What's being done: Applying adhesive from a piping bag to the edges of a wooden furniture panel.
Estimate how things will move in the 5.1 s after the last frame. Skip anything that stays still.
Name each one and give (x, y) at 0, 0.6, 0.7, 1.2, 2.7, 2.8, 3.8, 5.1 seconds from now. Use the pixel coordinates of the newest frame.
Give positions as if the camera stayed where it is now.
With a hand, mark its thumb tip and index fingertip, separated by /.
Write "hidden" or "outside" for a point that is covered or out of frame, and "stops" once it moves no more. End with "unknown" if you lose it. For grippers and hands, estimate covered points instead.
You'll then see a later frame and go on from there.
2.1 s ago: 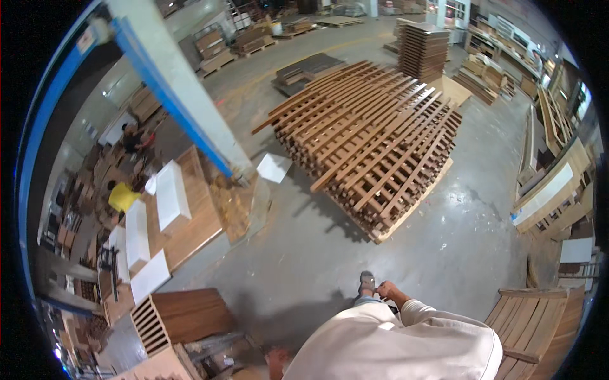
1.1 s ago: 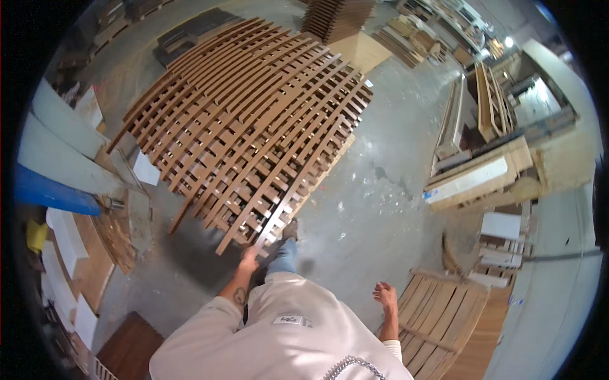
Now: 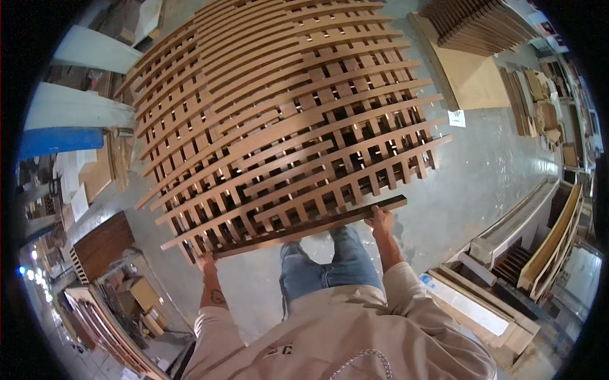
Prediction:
brown wooden slat: (309, 228) (361, 189) (361, 188) (363, 192) (324, 215) (324, 215) (324, 215) (319, 214)
brown wooden slat: (357, 175) (357, 175) (357, 175) (357, 183) (320, 207) (320, 207) (320, 207) (315, 205)
brown wooden slat: (238, 211) (238, 211) (238, 211) (238, 211) (260, 211) (261, 210) (312, 188) (308, 190)
left hand: (209, 250)/(210, 251) (254, 229)/(254, 232) (255, 230)/(256, 232) (266, 221)/(259, 220) (172, 243)/(175, 242) (171, 243)/(174, 241) (210, 236)/(211, 228) (207, 232)/(208, 232)
right hand: (375, 205)/(373, 209) (426, 155)/(426, 160) (430, 154)/(433, 156) (450, 134)/(448, 139) (344, 164)/(352, 162) (347, 162)/(355, 162) (417, 140)/(422, 138) (415, 153)/(421, 152)

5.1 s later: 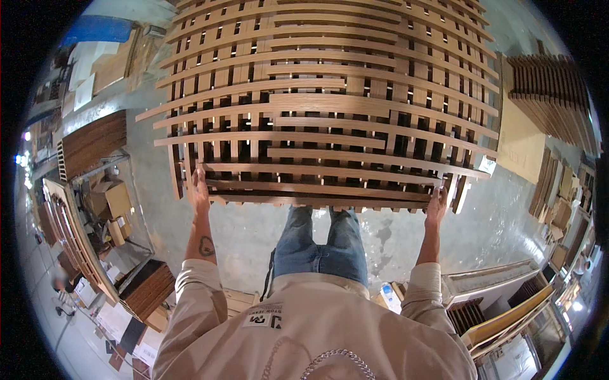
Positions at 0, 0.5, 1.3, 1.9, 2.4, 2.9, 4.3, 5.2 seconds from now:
brown wooden slat: (385, 160) (385, 160) (380, 157) (340, 157) (318, 163) stops
left hand: (197, 171)/(198, 169) (195, 172)/(198, 170) (270, 159)/(271, 144) (208, 150)/(211, 151) (197, 155)/(200, 157) (202, 170)/(204, 157) (199, 161)/(200, 158) (221, 144)/(225, 130)
right hand: (438, 188)/(442, 189) (440, 187)/(443, 185) (447, 173)/(448, 160) (413, 176)/(412, 158) (412, 164)/(413, 159) (441, 177)/(447, 174) (442, 168)/(446, 169) (400, 151)/(404, 137)

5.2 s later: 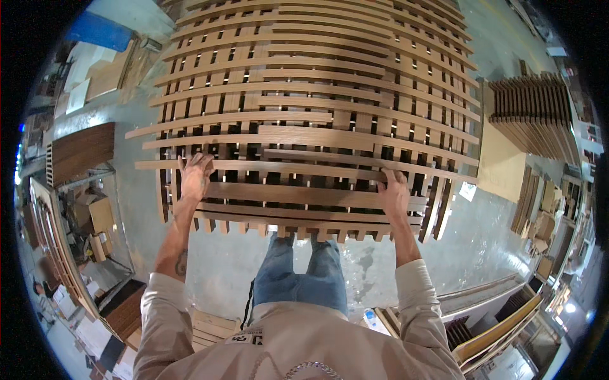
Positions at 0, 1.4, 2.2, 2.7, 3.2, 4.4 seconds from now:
brown wooden slat: (262, 166) (378, 183) (372, 180) (368, 178) (347, 177) (306, 206)
brown wooden slat: (376, 162) (376, 162) (372, 164) (369, 163) (350, 159) (307, 192)
left hand: (209, 171)/(213, 158) (308, 174)/(308, 165) (255, 146)/(244, 155) (251, 147)/(244, 151) (217, 151)/(219, 157) (187, 191)/(184, 177)
right hand: (382, 183)/(387, 169) (462, 197)/(465, 187) (471, 177)/(469, 179) (468, 175)/(466, 176) (473, 175)/(469, 177) (434, 194)/(433, 195)

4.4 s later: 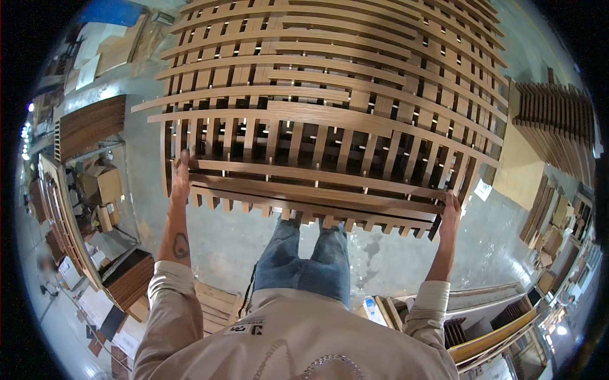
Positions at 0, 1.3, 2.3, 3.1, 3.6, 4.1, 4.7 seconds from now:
brown wooden slat: (314, 190) (313, 189) (309, 203) (311, 203) (325, 199) hidden hidden
brown wooden slat: (316, 175) (315, 174) (313, 180) (314, 180) (325, 183) hidden hidden
brown wooden slat: (269, 114) (269, 114) (269, 114) (269, 114) (256, 117) (263, 158) (329, 179)
left hand: (190, 166)/(188, 151) (182, 159)/(187, 154) (181, 164)/(185, 163) (189, 159)/(188, 160) (233, 123)/(236, 109) (291, 172)/(289, 151) (262, 175)/(252, 161)
right hand: (451, 192)/(450, 193) (451, 191)/(448, 193) (446, 200)/(448, 202) (443, 200)/(450, 201) (380, 138)/(394, 131) (397, 185)/(399, 163) (409, 202)/(414, 178)

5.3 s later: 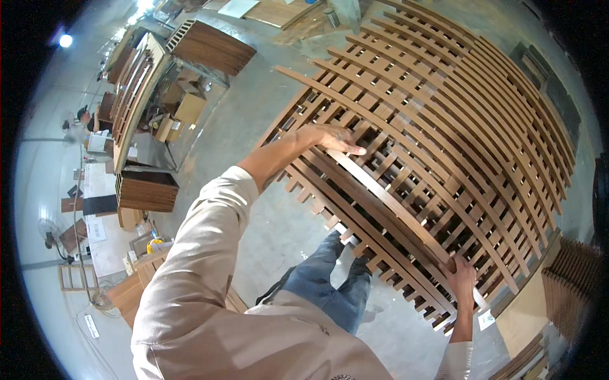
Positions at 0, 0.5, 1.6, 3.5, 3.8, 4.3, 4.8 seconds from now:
brown wooden slat: (364, 237) hidden hidden (365, 244) (361, 242) (365, 248) (339, 235)
brown wooden slat: (392, 204) (386, 223) (378, 225) stops
brown wooden slat: (462, 201) (462, 201) (463, 219) (383, 221) stops
left hand: (363, 153)/(348, 149) (329, 155)/(322, 152) (370, 147)/(366, 139) (299, 177)/(309, 182) (291, 169)/(303, 174) (287, 164)/(302, 168) (285, 158)/(292, 160)
right hand: (443, 268)/(455, 256) (422, 255)/(431, 250) (473, 250)/(483, 239) (396, 276)/(402, 272) (411, 290)/(431, 287) (456, 313)/(448, 309) (456, 314)/(449, 310)

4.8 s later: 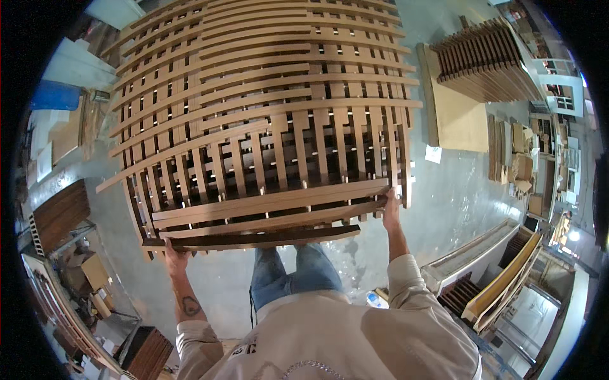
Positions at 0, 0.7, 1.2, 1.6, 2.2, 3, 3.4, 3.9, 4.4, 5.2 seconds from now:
brown wooden slat: (255, 239) (274, 245) (286, 227) (278, 225) (257, 236) stops
brown wooden slat: (176, 149) (176, 149) (176, 149) (176, 149) (176, 149) (188, 184) (245, 246) (269, 137) (285, 154) (287, 166)
left hand: (167, 240)/(173, 234) (183, 249)/(189, 247) (164, 242)/(167, 235) (151, 226)/(154, 221) (147, 198)/(141, 197) (222, 184)/(224, 161) (248, 247)/(250, 235) (271, 227)/(275, 230) (273, 220)/(273, 219) (261, 213)/(272, 209)
right hand: (395, 191)/(388, 192) (375, 221)/(373, 219) (391, 201)/(386, 203) (386, 195)/(386, 194) (386, 155)/(389, 150) (321, 155)/(314, 134) (363, 225)/(361, 211) (369, 210)/(378, 200) (374, 229)/(383, 221) (379, 229)/(387, 218)

